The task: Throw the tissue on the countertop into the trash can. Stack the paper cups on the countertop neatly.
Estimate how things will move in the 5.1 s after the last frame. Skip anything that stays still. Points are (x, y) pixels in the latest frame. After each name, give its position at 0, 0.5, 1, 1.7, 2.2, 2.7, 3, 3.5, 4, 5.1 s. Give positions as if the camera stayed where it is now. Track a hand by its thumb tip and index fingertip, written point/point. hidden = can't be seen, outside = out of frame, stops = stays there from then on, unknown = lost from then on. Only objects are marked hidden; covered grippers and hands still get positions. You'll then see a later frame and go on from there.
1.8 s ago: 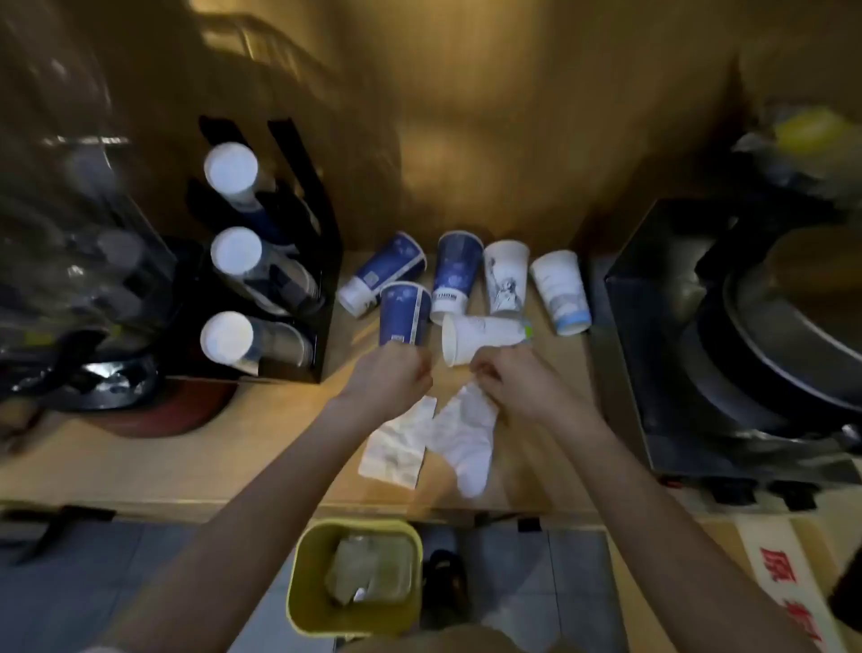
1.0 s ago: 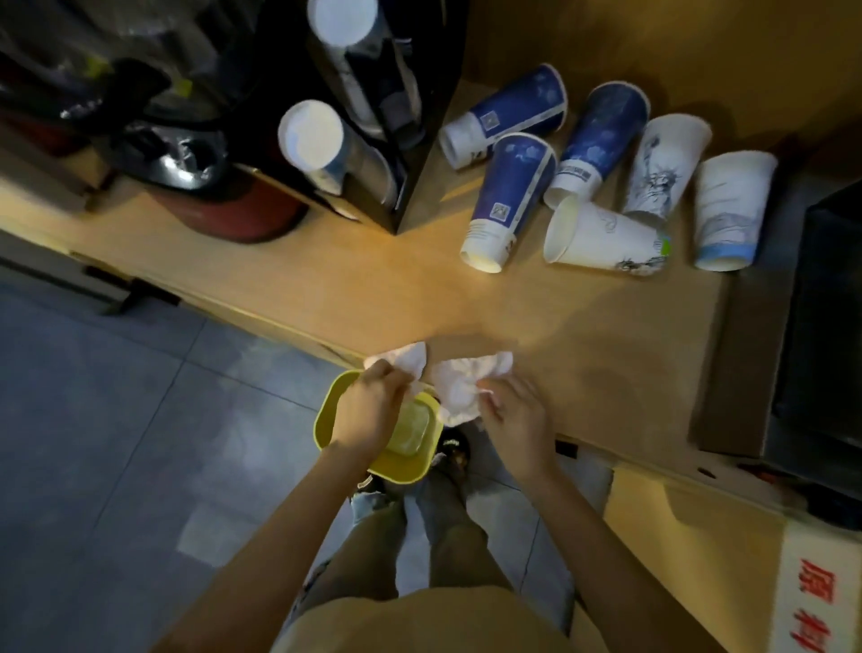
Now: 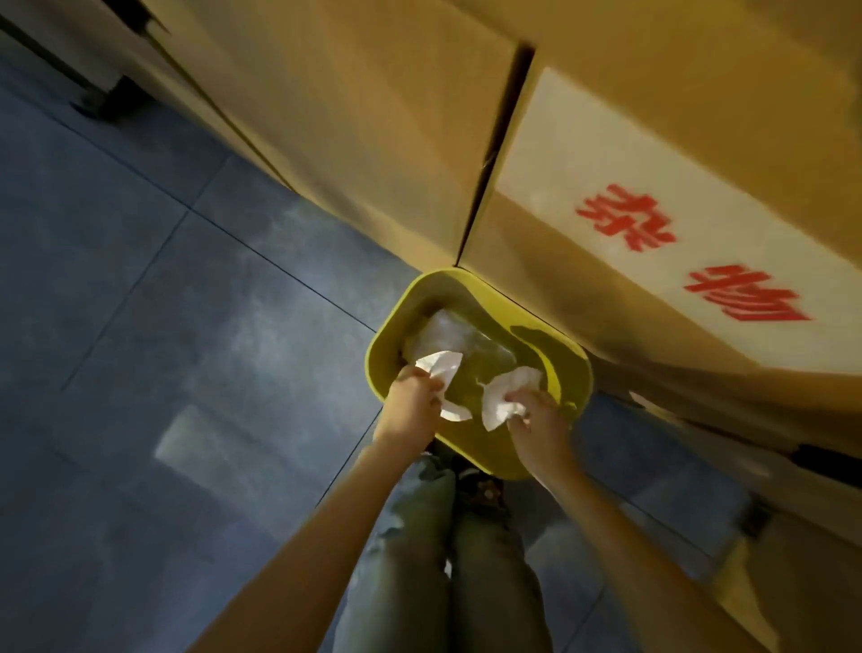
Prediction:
white tissue: (442, 377) (439, 348) (493, 350) hidden hidden hidden hidden hidden hidden hidden
white tissue: (508, 394) (479, 374) (493, 376) (493, 376) hidden hidden hidden hidden hidden hidden
left hand: (430, 396)/(439, 380) (450, 378)/(442, 376) (528, 328)/(512, 339) unknown
right hand: (515, 416)/(505, 397) (493, 389)/(495, 366) (546, 329)/(542, 343) unknown

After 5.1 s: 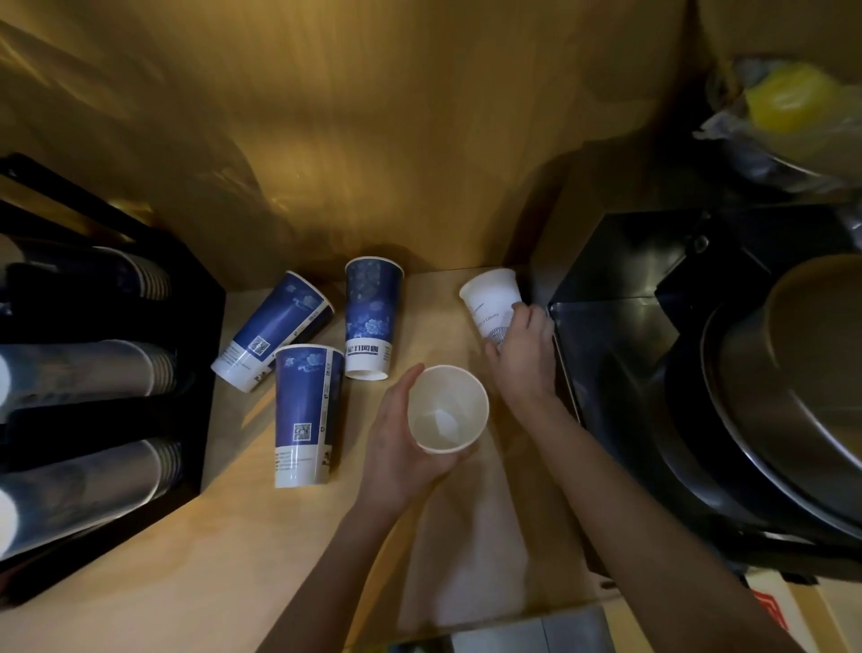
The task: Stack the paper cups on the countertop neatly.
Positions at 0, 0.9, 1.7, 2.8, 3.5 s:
white paper cup with sketch print: (446, 411) (436, 426) (474, 431) (521, 432) (522, 410)
white paper cup with Statue of Liberty print: (443, 420) (437, 441) (474, 448) (521, 458) (500, 418)
white paper cup with light blue base: (494, 306) (491, 334) (473, 400) (522, 411) (532, 406)
left hand: (478, 449)/(423, 359) (485, 454)/(429, 377) (495, 449)/(436, 356) (460, 412)/(446, 348) (321, 388)/(266, 359)
right hand: (490, 336)/(518, 306) (453, 402)/(518, 321) (467, 444)/(510, 377) (525, 369)/(539, 349) (348, 338)/(376, 304)

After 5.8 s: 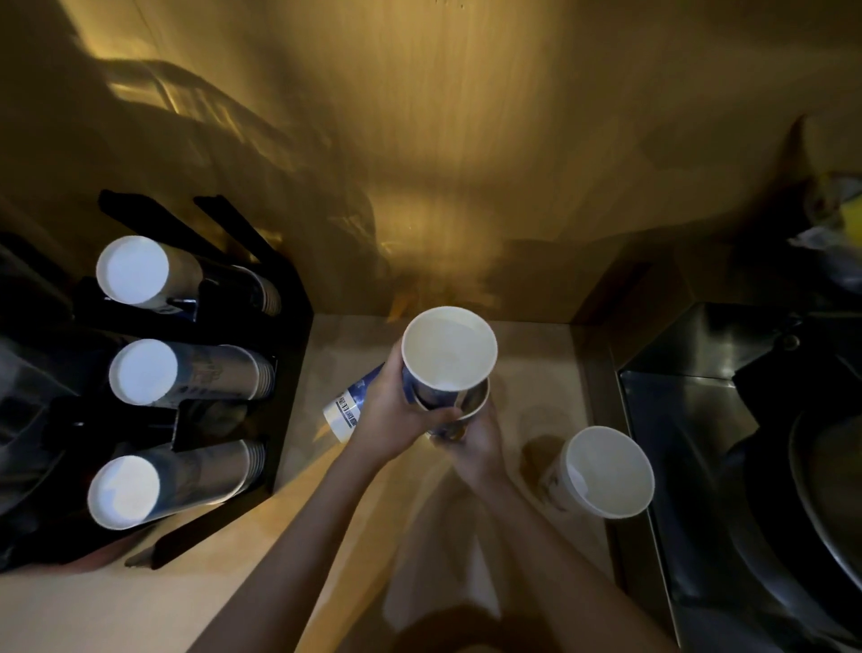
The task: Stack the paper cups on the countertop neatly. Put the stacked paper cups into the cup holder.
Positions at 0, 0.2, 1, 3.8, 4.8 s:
blue paper cup: (447, 361) (450, 370) (450, 389) (446, 401) (174, 374)
blue paper cup: hidden (454, 413) (449, 423) (446, 426) (159, 352)
blue paper cup: (354, 403) (354, 403) (390, 394) (447, 383) (153, 413)
left hand: (462, 413)/(427, 329) (461, 416)/(414, 324) (419, 346)/(419, 350) (462, 413)/(428, 352) (214, 488)/(186, 381)

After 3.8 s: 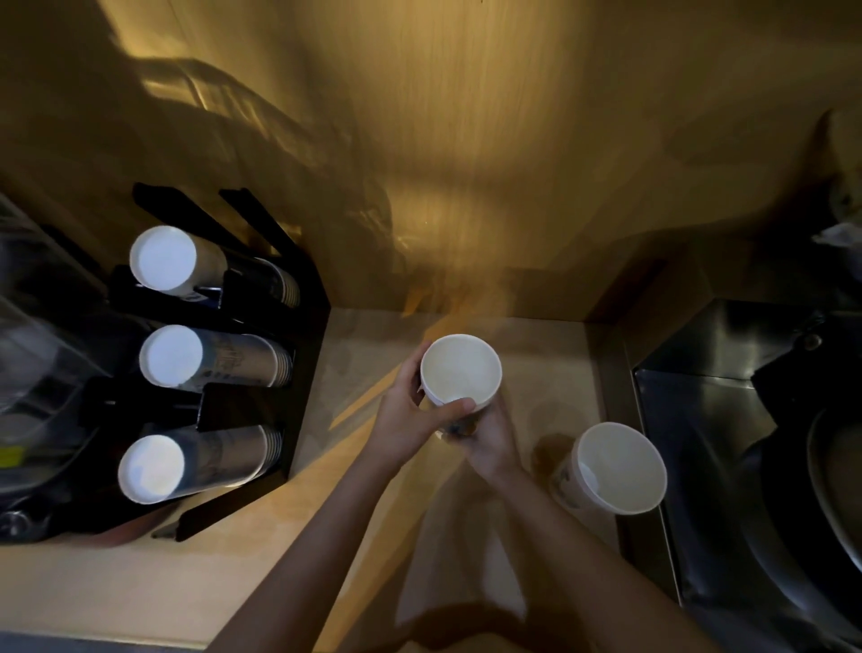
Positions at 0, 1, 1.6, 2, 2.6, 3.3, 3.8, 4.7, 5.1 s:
white paper cup with Statue of Liberty print: (598, 475) (598, 475) (598, 475) (598, 475) (598, 475) (598, 475) (598, 475) (598, 475) (604, 498)
blue paper cup: (458, 393) (258, 330) (144, 188) (141, 193) (172, 213) (210, 246) (205, 242) (216, 256) (216, 256)
blue paper cup: (458, 417) (237, 313) (109, 156) (108, 163) (147, 190) (194, 234) (189, 230) (200, 246) (200, 246)
blue paper cup: (459, 374) (256, 353) (144, 214) (145, 212) (179, 230) (218, 258) (216, 254) (230, 267) (230, 267)
left hand: (474, 405)/(442, 344) (237, 462)/(211, 363) (34, 275)/outside outside (91, 170)/(7, 81) (185, 249)/(129, 189) (183, 243)/(114, 185) (558, 439)/(554, 373) (586, 470)/(560, 485)
right hand: (452, 406)/(452, 396) (296, 361)/(287, 361) (115, 283)/(157, 195) (130, 259)/(171, 186) (150, 237)/(171, 171) (188, 251)/(181, 194) (191, 249)/(169, 189) (588, 428)/(607, 368) (656, 492)/(675, 478)

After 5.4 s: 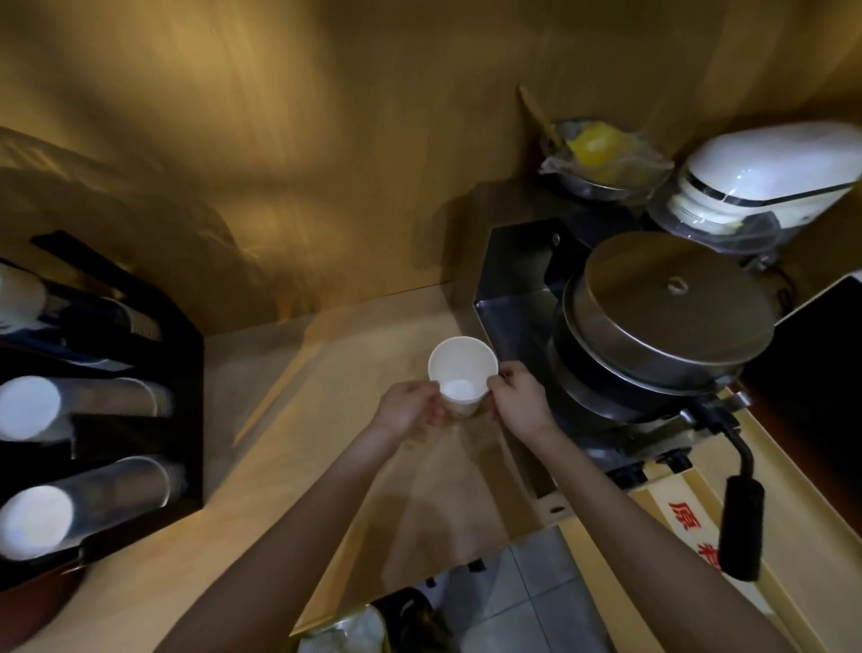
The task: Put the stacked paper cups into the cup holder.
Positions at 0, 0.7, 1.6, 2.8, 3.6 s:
white paper cup with sketch print: (462, 380) (264, 390) outside outside (12, 544)
white paper cup with Statue of Liberty print: (462, 393) (247, 381) outside outside outside
white paper cup with light blue base: (462, 370) (270, 406) outside (2, 559) (19, 552)
left hand: (438, 383)/(443, 405) (290, 453)/(240, 401) outside (8, 559)/outside outside
right hand: (492, 380)/(491, 372) (330, 404)/(320, 391) outside outside/(1, 496) (12, 496)/(33, 470)

